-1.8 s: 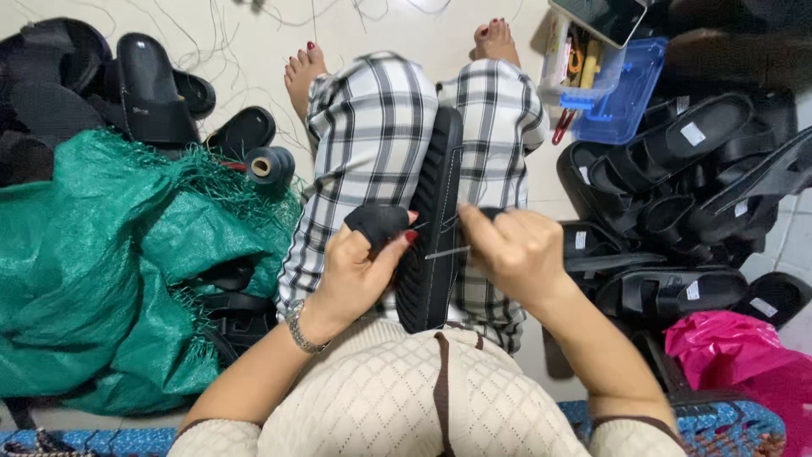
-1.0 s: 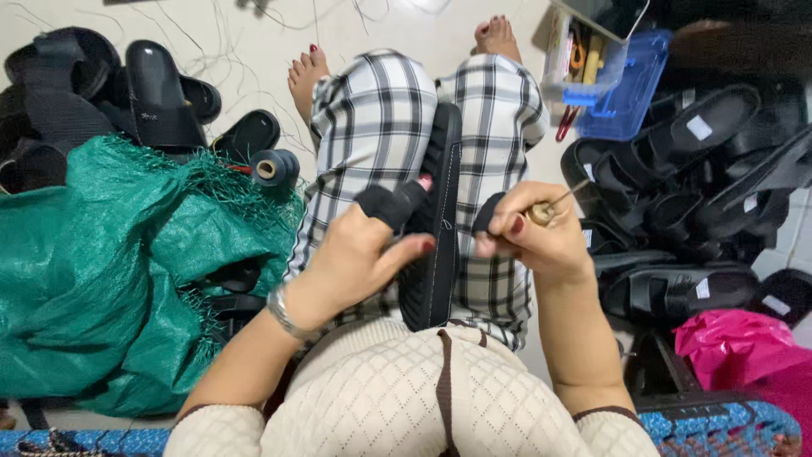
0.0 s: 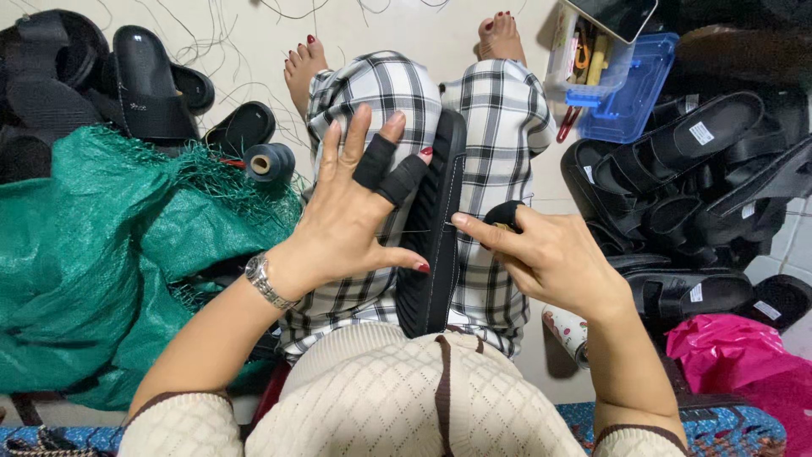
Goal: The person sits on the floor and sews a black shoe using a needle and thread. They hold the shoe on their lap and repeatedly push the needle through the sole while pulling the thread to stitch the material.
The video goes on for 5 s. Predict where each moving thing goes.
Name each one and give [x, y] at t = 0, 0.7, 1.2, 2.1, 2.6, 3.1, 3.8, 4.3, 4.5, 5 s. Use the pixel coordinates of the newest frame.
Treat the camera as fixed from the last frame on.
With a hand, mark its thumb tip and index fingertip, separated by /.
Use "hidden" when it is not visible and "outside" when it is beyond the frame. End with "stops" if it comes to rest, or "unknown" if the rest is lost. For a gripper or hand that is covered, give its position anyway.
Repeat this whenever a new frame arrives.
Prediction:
sewing awl with wooden handle: [500, 227] [467, 227] [462, 221] [474, 247] [493, 240] [519, 194] [503, 219] [461, 209] [467, 212] [462, 219]
thin sewing thread: [419, 231] [421, 217] [426, 221] [433, 221] [448, 225] [450, 224] [424, 222] stops
left hand: [425, 271]/[427, 152] [428, 263]/[416, 186] [440, 267]/[422, 235] [408, 234]/[407, 215] [404, 271]/[373, 273] [409, 297]/[371, 312] [428, 266]/[438, 148] [436, 267]/[435, 150] [412, 245]/[382, 239] [437, 261]/[408, 232]
right hand: [499, 246]/[458, 219] [470, 242]/[452, 216] [475, 236]/[464, 226] [494, 225]/[478, 219] [475, 242]/[467, 215] [477, 185]/[476, 194] [505, 234]/[462, 208] [472, 231]/[447, 203] [477, 218]/[481, 218] [482, 232]/[458, 214]

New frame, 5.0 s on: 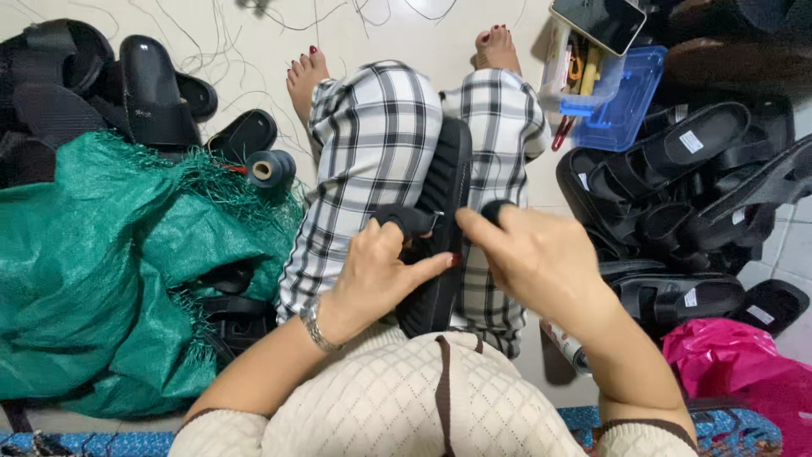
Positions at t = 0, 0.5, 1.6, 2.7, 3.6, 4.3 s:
sewing awl with wooden handle: [467, 218] [524, 233] hidden [549, 194] [506, 203] [494, 204]
thin sewing thread: [434, 220] [444, 214] [451, 213] [456, 215] [417, 208] [426, 208]
left hand: [441, 260]/[413, 232] [442, 260]/[410, 185] [435, 246]/[419, 195] [440, 213]/[404, 222] [184, 150]/[163, 143] [444, 256]/[449, 147]
right hand: [486, 231]/[463, 214] [486, 256]/[484, 256] [498, 270]/[499, 251] [512, 193]/[500, 203] [500, 226]/[467, 197] [499, 234]/[461, 196]

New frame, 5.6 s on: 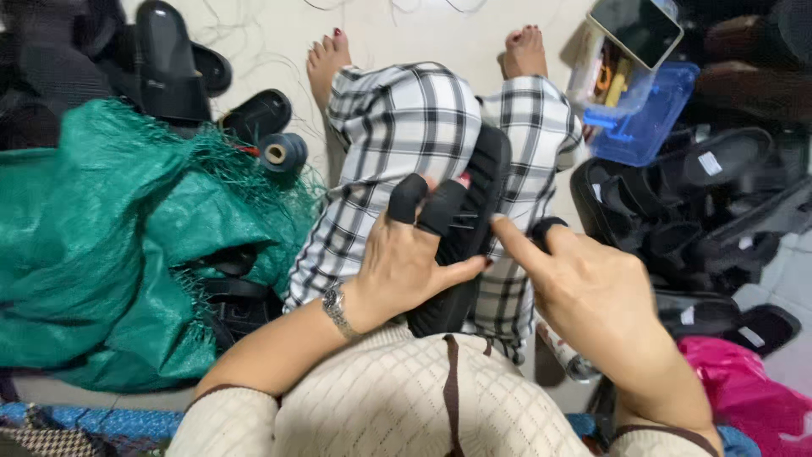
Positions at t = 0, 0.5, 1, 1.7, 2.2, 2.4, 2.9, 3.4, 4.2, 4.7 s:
black sandal with ridged sole: [464, 231] [454, 240] [455, 230] [455, 239] [449, 236] [452, 209] [456, 213] [460, 212] stops
sewing awl with wooden handle: [495, 223] [561, 247] [570, 233] [583, 214] [471, 213] [473, 203] [505, 211] [532, 219] [499, 217] [497, 212]
thin sewing thread: [463, 225] [463, 219] [463, 210] [480, 223] [470, 216] [466, 214] [458, 208] stops
left hand: [480, 264]/[456, 190] [459, 271]/[436, 192] [342, 182]/[303, 198] [453, 241]/[418, 233] [458, 325]/[416, 278] [444, 286]/[419, 265] [227, 167]/[199, 157] [451, 241]/[481, 139] [451, 228]/[438, 180] [468, 248]/[424, 237]
right hand: [553, 274]/[508, 228] [523, 260]/[515, 257] [662, 204]/[660, 196] [548, 202]/[535, 213] [445, 197]/[479, 123] [458, 182]/[504, 118] [615, 226]/[600, 185] [525, 233]/[494, 203] [505, 224]/[507, 208] [510, 228]/[489, 210]

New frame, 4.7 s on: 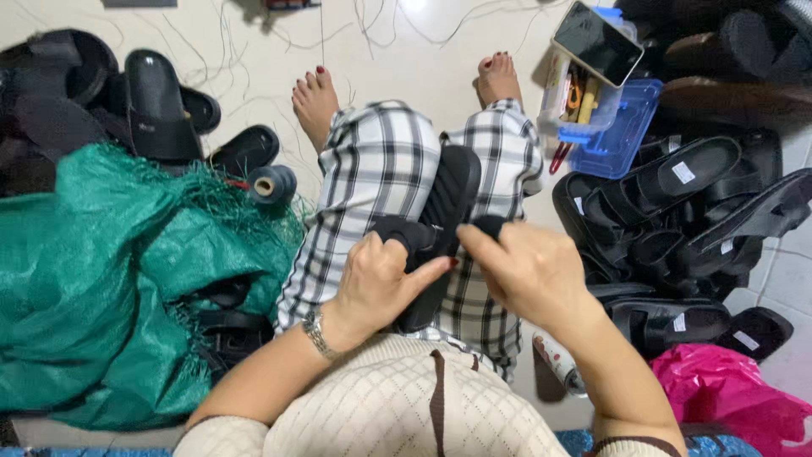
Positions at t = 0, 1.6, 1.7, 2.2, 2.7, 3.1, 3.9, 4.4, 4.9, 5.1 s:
sewing awl with wooden handle: [469, 235] [763, 258] [726, 253] [553, 231] [527, 236] [511, 238] [483, 237] [508, 249] [532, 261] [525, 261]
thin sewing thread: [434, 232] [437, 232] [438, 228] [448, 233] [429, 232] [438, 231] [434, 236] [445, 230] [454, 225] [453, 227]
left hand: [447, 269]/[404, 260] [264, 190]/[243, 198] [322, 215]/[311, 193] [437, 261]/[409, 240] [279, 176]/[243, 167] [433, 268]/[450, 157] [427, 247]/[399, 241] [456, 261]/[426, 235] [444, 263]/[417, 186] [451, 266]/[436, 202]
right hand: [483, 250]/[462, 233] [736, 216]/[752, 199] [630, 236]/[638, 200] [516, 219]/[507, 231] [527, 254]/[497, 223] [507, 252]/[473, 225] [485, 240]/[491, 234] [509, 259]/[479, 234] [492, 252]/[496, 242] [602, 285]/[595, 286]

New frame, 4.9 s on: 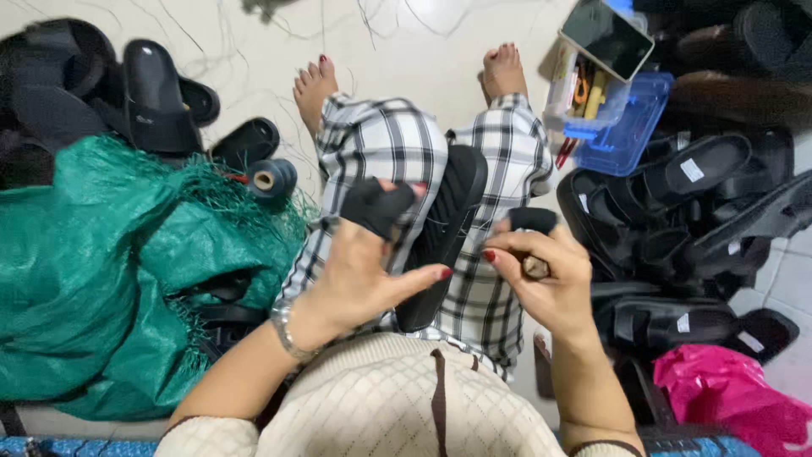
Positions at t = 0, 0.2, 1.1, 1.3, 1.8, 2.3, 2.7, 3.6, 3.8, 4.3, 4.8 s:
sewing awl with wooden handle: [533, 265] [525, 264] [484, 260] [719, 241] [570, 244] [598, 185] [518, 236] [480, 219] [488, 229] [478, 231] [490, 240]
thin sewing thread: [454, 227] [452, 230] [443, 224] [444, 224] [444, 225] [444, 227] [443, 228] [436, 222] [439, 224] [447, 228] [456, 234]
left hand: [443, 266]/[417, 188] [450, 269]/[436, 205] [382, 215]/[372, 190] [239, 171]/[204, 192] [441, 289]/[444, 262] [339, 259]/[327, 275] [434, 264]/[443, 150] [451, 259]/[446, 172] [452, 262]/[446, 171] [426, 259]/[439, 237] [469, 262]/[447, 204]
right hand: [492, 256]/[496, 245] [603, 292]/[596, 292] [514, 237]/[492, 223] [688, 212]/[688, 199] [541, 255]/[523, 260] [559, 180]/[572, 149] [507, 248]/[478, 221] [499, 249]/[471, 214] [506, 249]/[471, 218] [490, 242]/[489, 235] [539, 284]/[494, 239]

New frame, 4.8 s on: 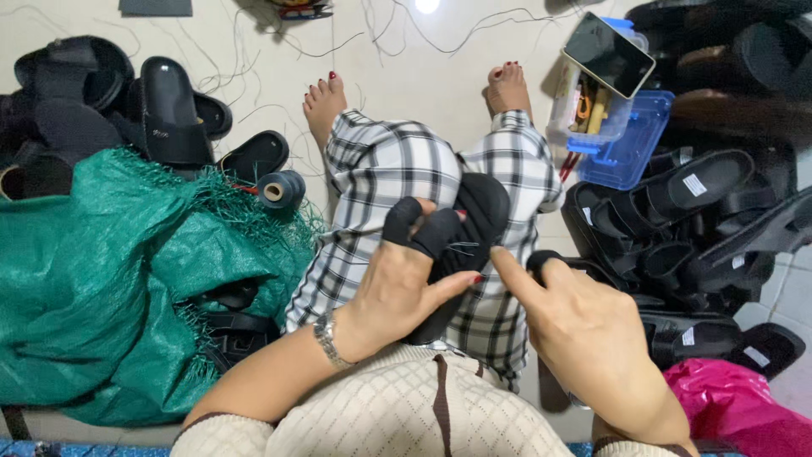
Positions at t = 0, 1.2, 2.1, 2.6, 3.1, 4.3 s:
sewing awl with wooden handle: [495, 254] [508, 268] [522, 254] [530, 245] [535, 248] [490, 232]
thin sewing thread: [462, 248] [452, 234] [485, 225] [447, 234] [452, 233] [460, 232]
left hand: [474, 275]/[453, 219] [395, 235]/[388, 210] [447, 275]/[403, 277] [363, 200]/[335, 120] [461, 270]/[456, 191] [459, 267]/[442, 254]
right hand: [542, 298]/[499, 253] [517, 244]/[512, 240] [527, 195]/[521, 215] [521, 256]/[500, 228] [533, 266]/[492, 225] [507, 244]/[498, 229]

